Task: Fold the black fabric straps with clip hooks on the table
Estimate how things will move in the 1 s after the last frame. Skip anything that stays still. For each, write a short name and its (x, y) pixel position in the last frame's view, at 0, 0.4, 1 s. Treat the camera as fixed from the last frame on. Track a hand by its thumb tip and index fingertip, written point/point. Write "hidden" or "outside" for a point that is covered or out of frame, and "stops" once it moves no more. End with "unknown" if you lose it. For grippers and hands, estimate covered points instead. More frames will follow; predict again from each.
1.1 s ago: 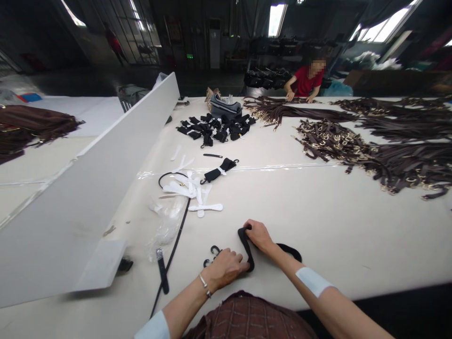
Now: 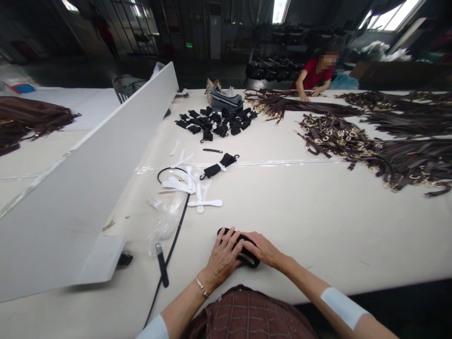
left hand: (244, 258)/(245, 240) (237, 253)/(234, 231) (232, 251)/(234, 250)
right hand: (243, 246)/(238, 236) (247, 250)/(242, 243) (246, 254)/(242, 248)

